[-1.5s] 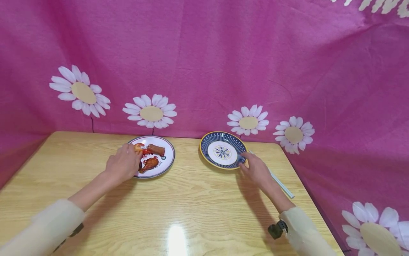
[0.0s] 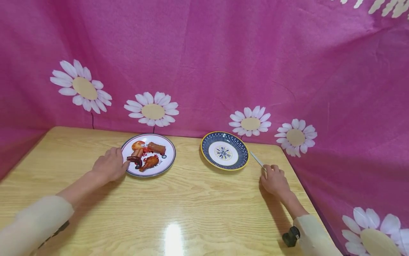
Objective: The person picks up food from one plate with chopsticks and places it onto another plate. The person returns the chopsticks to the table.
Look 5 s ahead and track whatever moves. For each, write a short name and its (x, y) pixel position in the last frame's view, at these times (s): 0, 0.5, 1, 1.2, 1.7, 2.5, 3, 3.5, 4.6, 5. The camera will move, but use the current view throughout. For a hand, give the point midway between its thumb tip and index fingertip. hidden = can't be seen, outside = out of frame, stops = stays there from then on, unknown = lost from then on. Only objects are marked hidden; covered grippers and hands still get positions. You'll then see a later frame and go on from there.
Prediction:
pair of pale blue chopsticks: (261, 165) (261, 165) (270, 174) (270, 175) (272, 175) (272, 175) (274, 173) (275, 167) (260, 166) (251, 164)
right hand: (264, 168) (269, 169) (271, 173) (271, 175) (272, 177) (273, 177) (276, 178) (275, 173) (259, 165) (248, 168)

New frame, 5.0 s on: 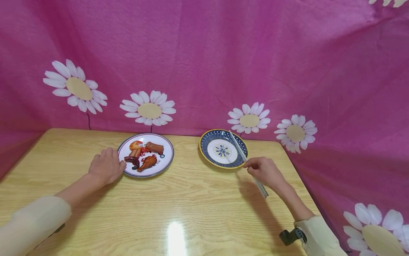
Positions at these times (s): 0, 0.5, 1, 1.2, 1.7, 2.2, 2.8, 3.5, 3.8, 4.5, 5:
pair of pale blue chopsticks: (248, 164) (237, 166) (230, 169) (226, 169) (228, 163) (225, 163) (222, 160) (216, 155) (211, 153) (204, 153) (197, 151)
right hand: (247, 166) (236, 168) (231, 169) (226, 169) (223, 165) (222, 165) (222, 155) (217, 151) (213, 150) (205, 150) (199, 149)

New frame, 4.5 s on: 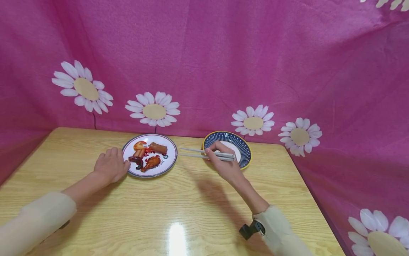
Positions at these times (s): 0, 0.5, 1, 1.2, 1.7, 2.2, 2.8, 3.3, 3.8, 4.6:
pair of pale blue chopsticks: (207, 154) (200, 153) (191, 151) (187, 151) (181, 151) (177, 150) (174, 149) (173, 146) (174, 144) (181, 143)
right hand: (209, 151) (202, 150) (196, 149) (194, 148) (187, 148) (183, 147) (181, 146) (180, 142) (181, 138) (189, 135)

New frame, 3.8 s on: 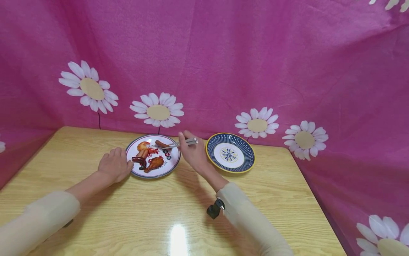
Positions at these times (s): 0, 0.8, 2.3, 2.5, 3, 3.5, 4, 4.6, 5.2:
pair of pale blue chopsticks: (177, 145) (185, 144) (217, 139) (221, 139) (230, 139) (238, 141) (241, 143) (240, 146) (239, 147)
brown rectangular rib piece: (164, 146) (167, 148) (193, 139) (199, 139) (207, 139) (215, 141) (218, 145) (217, 149) (217, 150)
right hand: (185, 139) (192, 136) (222, 132) (227, 132) (236, 132) (243, 133) (247, 136) stops

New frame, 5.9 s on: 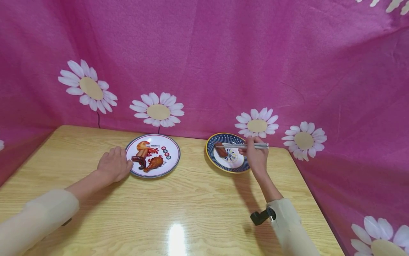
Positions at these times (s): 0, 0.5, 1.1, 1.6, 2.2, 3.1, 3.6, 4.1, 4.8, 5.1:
pair of pale blue chopsticks: (242, 146) (241, 146) (237, 144) (229, 144) (212, 146) (193, 153) (185, 156) (179, 158) (174, 155) (176, 154)
right hand: (248, 139) (248, 139) (241, 137) (232, 135) (217, 137) (199, 145) (189, 148) (183, 149) (177, 147) (179, 144)

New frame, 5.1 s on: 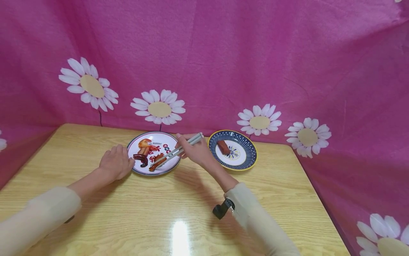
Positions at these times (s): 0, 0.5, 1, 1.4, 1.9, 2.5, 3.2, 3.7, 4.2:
pair of pale blue chopsticks: (178, 151) (183, 150) (194, 145) (200, 143) (214, 140) (233, 140) (248, 142) (256, 146) (261, 150)
brown chicken drumstick: (158, 163) (161, 163) (162, 157) (168, 152) (180, 146) (199, 143) (213, 142) (221, 147) (225, 150)
right hand: (180, 141) (190, 137) (206, 134) (212, 133) (225, 131) (245, 132) (258, 133) (266, 138) (272, 140)

